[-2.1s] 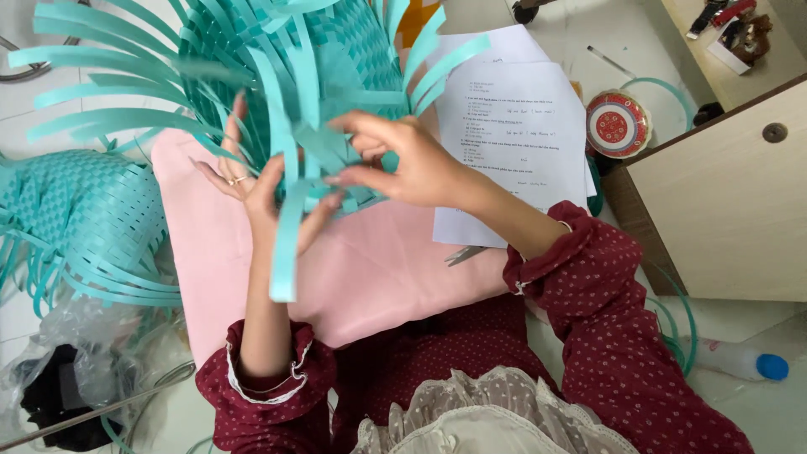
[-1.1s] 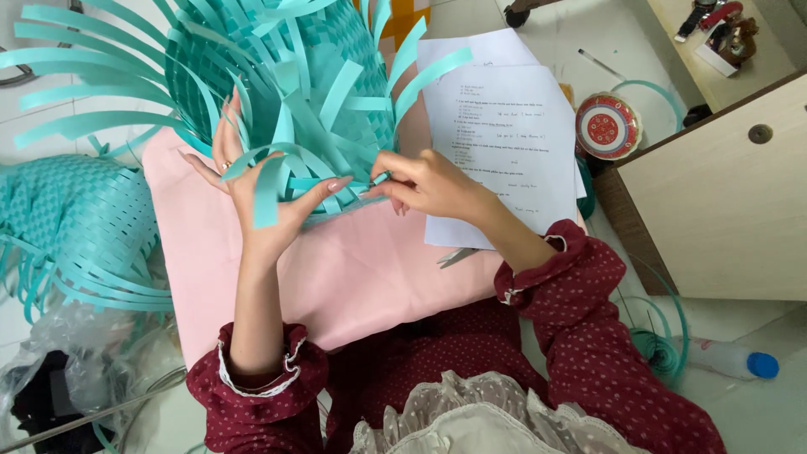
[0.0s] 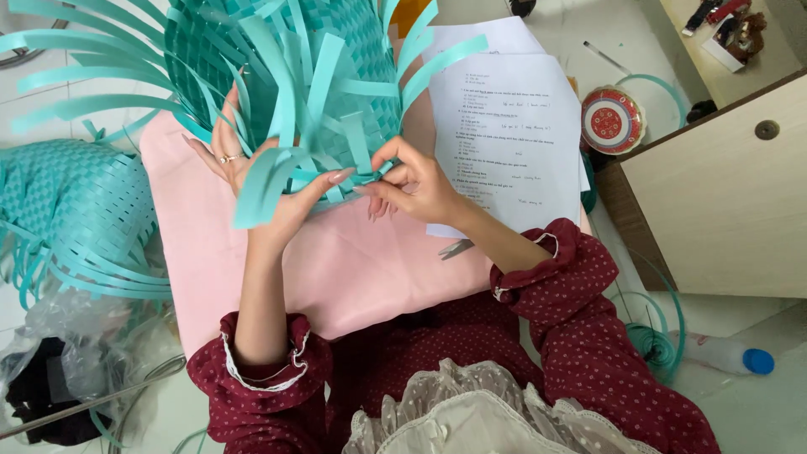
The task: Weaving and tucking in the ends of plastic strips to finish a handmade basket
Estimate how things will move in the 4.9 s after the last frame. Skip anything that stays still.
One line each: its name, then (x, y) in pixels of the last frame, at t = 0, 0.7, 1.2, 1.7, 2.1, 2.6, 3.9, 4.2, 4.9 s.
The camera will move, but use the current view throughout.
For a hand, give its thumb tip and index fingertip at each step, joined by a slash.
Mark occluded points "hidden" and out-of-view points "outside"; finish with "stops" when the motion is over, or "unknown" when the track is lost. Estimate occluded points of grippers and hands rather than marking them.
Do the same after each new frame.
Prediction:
left hand: (344, 172)/(297, 154) (347, 166)/(301, 161) (339, 157)/(286, 146) (307, 169)/(290, 163) (310, 206)/(288, 163) (308, 195)/(282, 159) (284, 155)/(281, 151) stops
right hand: (364, 191)/(380, 173) (368, 198)/(376, 176) (362, 191)/(360, 147) (340, 182)/(324, 161) (330, 155)/(335, 165) (322, 162)/(326, 145) (360, 151)/(349, 137) (379, 152)/(366, 148) (354, 188)/(337, 168)

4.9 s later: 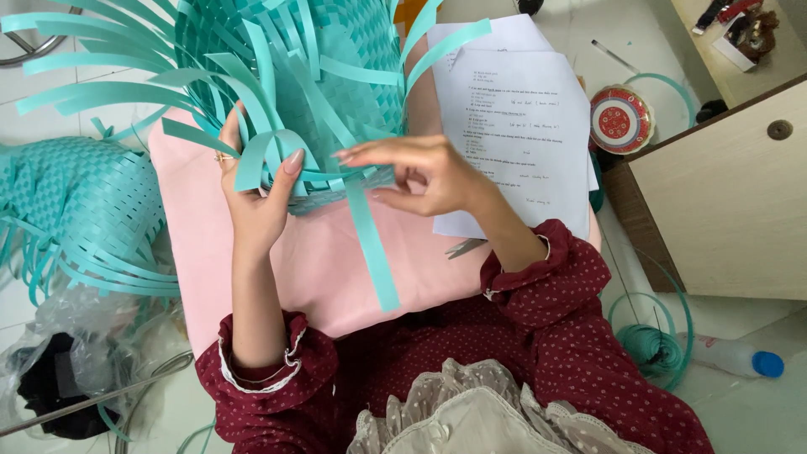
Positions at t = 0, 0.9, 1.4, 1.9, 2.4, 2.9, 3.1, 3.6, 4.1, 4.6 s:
left hand: (298, 157)/(289, 146) (328, 193)/(294, 159) (330, 190)/(295, 160) (321, 173)/(298, 159) (322, 170)/(296, 160) (322, 154)/(300, 153) (318, 160)/(296, 157) (322, 158)/(298, 153) (313, 156)/(290, 160) (308, 151)/(290, 167)
right hand: (366, 185)/(349, 165) (362, 161)/(358, 164) (362, 162)/(362, 165) (363, 161)/(360, 164) (393, 150)/(369, 146) (355, 217)/(342, 182) (339, 242)/(335, 186) (325, 260)/(330, 179) (328, 255)/(323, 182) (330, 267)/(314, 218)

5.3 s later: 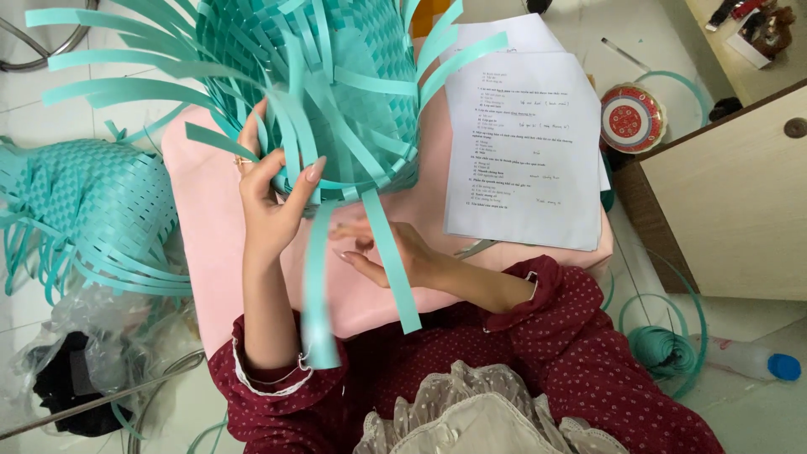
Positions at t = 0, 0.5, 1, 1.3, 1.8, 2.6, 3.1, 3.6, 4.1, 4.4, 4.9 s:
left hand: (318, 162)/(305, 172) (324, 184)/(309, 175) (292, 172)/(298, 176) (339, 191)/(311, 176) (342, 161)/(315, 177) (336, 168)/(311, 171) (297, 170)/(299, 145) (298, 193)/(285, 190) (335, 169)/(345, 152) (345, 169)/(326, 185) (354, 181)/(339, 191)
right hand: (342, 257)/(327, 231) (343, 221)/(340, 174) (344, 235)/(333, 197) (352, 225)/(355, 197) (348, 240)/(341, 200) (347, 230)/(333, 198) (353, 228)/(338, 200) (376, 205)/(382, 195) (388, 233)/(382, 217) (387, 187)/(387, 164) (380, 164)/(393, 166)

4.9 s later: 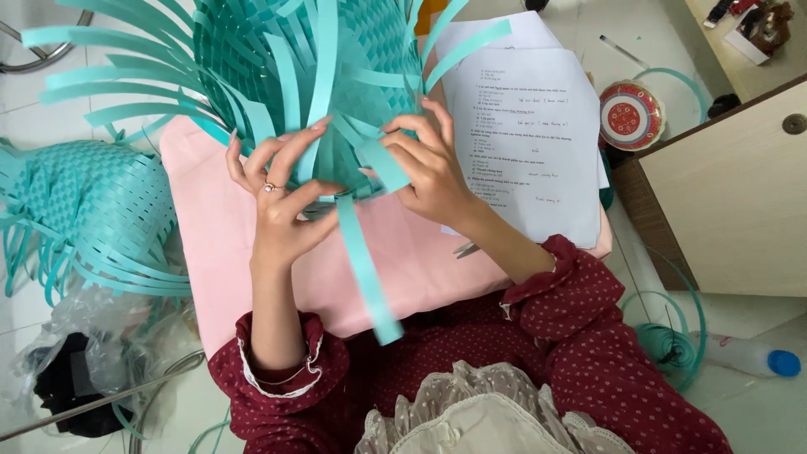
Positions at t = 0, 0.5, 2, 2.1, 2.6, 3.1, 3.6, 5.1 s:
left hand: (350, 181)/(336, 192) (367, 186)/(352, 192) (363, 183)/(340, 193) (358, 181)/(337, 191) (344, 186)/(330, 187) (296, 201)/(276, 173) (323, 198)/(283, 189) (289, 184)/(245, 136)
right hand: (376, 164)/(389, 166) (388, 188)/(393, 163) (408, 203)/(373, 214) (380, 213)/(345, 204) (352, 194)/(353, 194) (348, 199)/(348, 196) (344, 191)/(346, 196) (327, 178)/(360, 183)

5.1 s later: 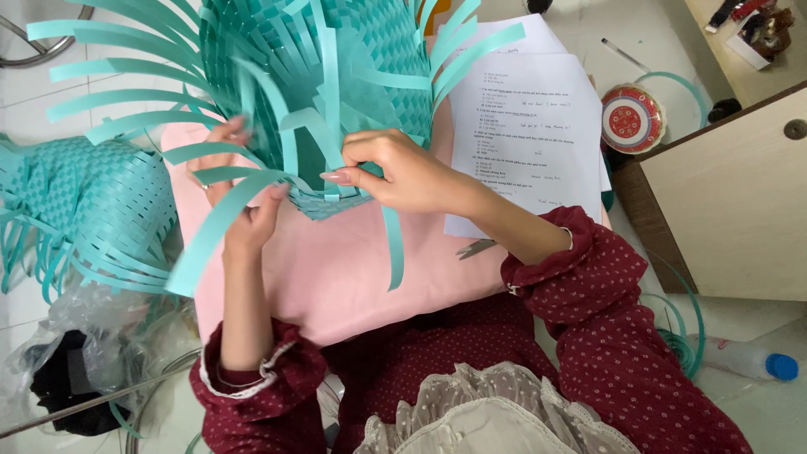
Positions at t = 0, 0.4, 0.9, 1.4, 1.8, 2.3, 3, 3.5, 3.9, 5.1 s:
left hand: (295, 182)/(250, 134) (333, 191)/(284, 192) (369, 211)/(288, 200) (374, 195)/(290, 195) (369, 185)/(289, 191) (368, 185)/(296, 200) (369, 191)/(298, 205) (371, 188)/(294, 194) (370, 194)/(295, 198) (355, 209)/(286, 196)
right hand: (334, 177)/(367, 182) (367, 155)/(397, 159) (375, 158)/(400, 166) (402, 178)/(396, 168) (404, 162)/(400, 166) (397, 159)/(401, 163) (421, 168)/(396, 143) (423, 143)/(409, 143) (405, 177)/(392, 153) (395, 169)/(393, 165)

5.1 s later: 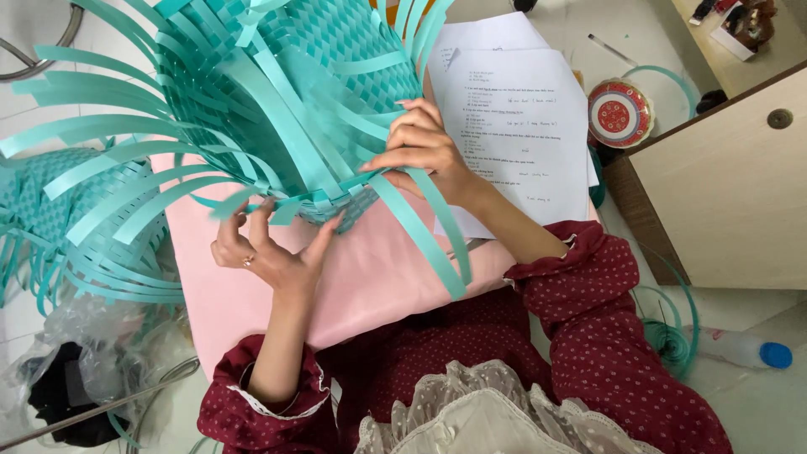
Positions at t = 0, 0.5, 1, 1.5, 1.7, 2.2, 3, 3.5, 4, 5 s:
left hand: (337, 214)/(267, 202) (367, 198)/(368, 178) (363, 193)/(363, 174) (360, 190)/(365, 172) (359, 190)/(361, 174) (364, 192)/(359, 187) (369, 191)/(344, 216) (369, 191)/(344, 213) stops
right hand: (373, 172)/(372, 168) (374, 181)/(376, 177) (413, 153)/(398, 130) (451, 278)/(448, 286) (428, 267)/(406, 256) (379, 164)/(388, 176) (388, 67)/(338, 56) (365, 129)/(348, 139) (371, 142)/(344, 153) (376, 159)/(355, 164)

